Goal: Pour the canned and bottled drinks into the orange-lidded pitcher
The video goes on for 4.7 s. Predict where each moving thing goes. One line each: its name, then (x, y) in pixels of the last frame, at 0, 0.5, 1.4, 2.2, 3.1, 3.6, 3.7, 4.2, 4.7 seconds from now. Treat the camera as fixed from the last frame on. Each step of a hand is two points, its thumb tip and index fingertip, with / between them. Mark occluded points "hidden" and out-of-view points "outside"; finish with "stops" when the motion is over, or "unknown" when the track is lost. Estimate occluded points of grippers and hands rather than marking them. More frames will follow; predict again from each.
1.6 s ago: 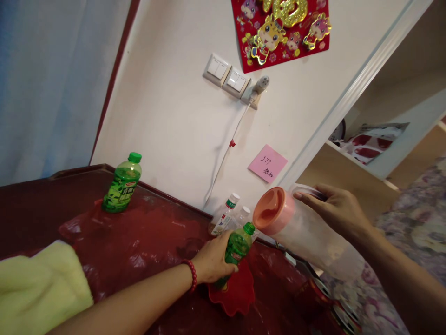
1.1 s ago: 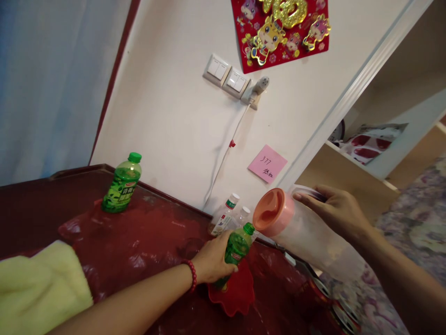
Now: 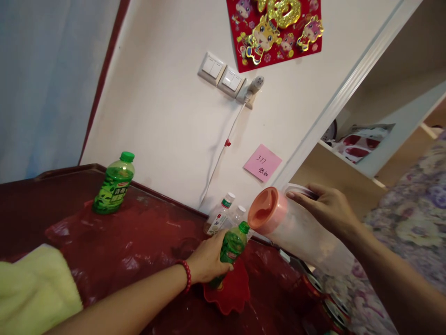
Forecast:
clear pitcher with orange lid: (300, 229) (297, 240) (285, 273) (281, 278) stops
green bottle cap: hidden hidden hidden outside (246, 225) stops
right hand: (287, 192)/(309, 206) (294, 201)/(310, 217) (326, 288)/(312, 297) outside (248, 225)/(240, 220) (244, 222)/(245, 214) (244, 223)/(244, 218) (248, 227)/(239, 220) (246, 225)/(241, 222)

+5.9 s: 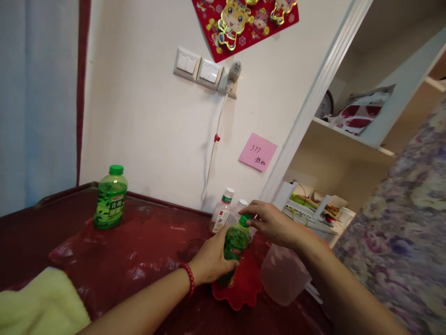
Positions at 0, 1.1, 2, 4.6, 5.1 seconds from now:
green tea bottle: (236, 247) (234, 246) (230, 224) (209, 211) (209, 211)
green tea bottle: (111, 199) (111, 199) (111, 199) (215, 211) (240, 272)
green bottle cap: (245, 219) (244, 219) (231, 189) (216, 186) (216, 186)
green bottle cap: (116, 169) (116, 169) (116, 169) (242, 199) (296, 296)
left hand: (235, 264)/(238, 232) (235, 264)/(239, 232) (240, 229)/(231, 205) (218, 225)/(218, 199) (222, 274)/(249, 254)
right hand: (249, 221)/(236, 216) (245, 219)/(238, 212) (266, 285)/(258, 278) (279, 299)/(268, 287) (283, 299)/(282, 284)

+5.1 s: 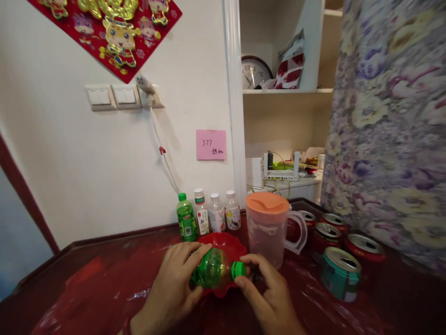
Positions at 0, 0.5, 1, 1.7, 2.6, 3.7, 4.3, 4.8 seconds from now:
clear pitcher with orange lid: (267, 231) (267, 231) (267, 231) (267, 231) (267, 232) (253, 207) (251, 199) (245, 199)
green tea bottle: (208, 268) (206, 266) (199, 256) (211, 241) (212, 242) (214, 242) stops
left hand: (193, 277)/(211, 248) (191, 277)/(210, 248) (189, 267)/(201, 239) (218, 242)/(212, 226) (215, 251)/(209, 224) (216, 256)/(210, 227) stops
right hand: (239, 276)/(239, 263) (238, 278)/(239, 255) (243, 279)/(237, 271) (227, 295)/(232, 294) (295, 225)/(289, 229) (244, 168)/(254, 173) (233, 166)/(248, 171) (225, 165)/(243, 171)

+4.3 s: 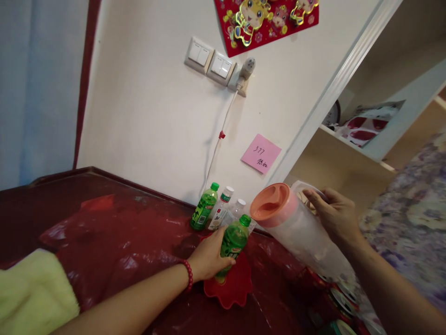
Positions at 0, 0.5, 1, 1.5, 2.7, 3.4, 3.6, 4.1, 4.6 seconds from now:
clear pitcher with orange lid: (301, 230) (300, 228) (299, 225) (300, 223) (300, 220) stops
right hand: (304, 190)/(309, 202) (301, 186)/(311, 201) (296, 184)/(304, 194) (294, 183)/(301, 191) (292, 181)/(299, 188) stops

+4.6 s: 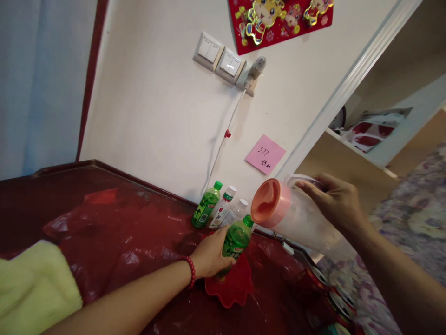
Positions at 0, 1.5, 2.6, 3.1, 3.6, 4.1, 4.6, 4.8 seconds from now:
clear pitcher with orange lid: (305, 221) (299, 213) (298, 243) (289, 254) (286, 263) stops
green bottle cap: hidden hidden hidden hidden outside outside outside (263, 252)
left hand: (234, 263)/(235, 230) (233, 259)/(236, 228) (235, 254)/(237, 224) (236, 252)/(236, 223) (237, 253)/(238, 226) (238, 255)/(238, 226) stops
right hand: (297, 182)/(305, 190) (291, 178)/(299, 184) (320, 215)/(320, 232) (326, 257)/(313, 268) (326, 275)/(323, 268) outside outside (264, 262)/(259, 253)

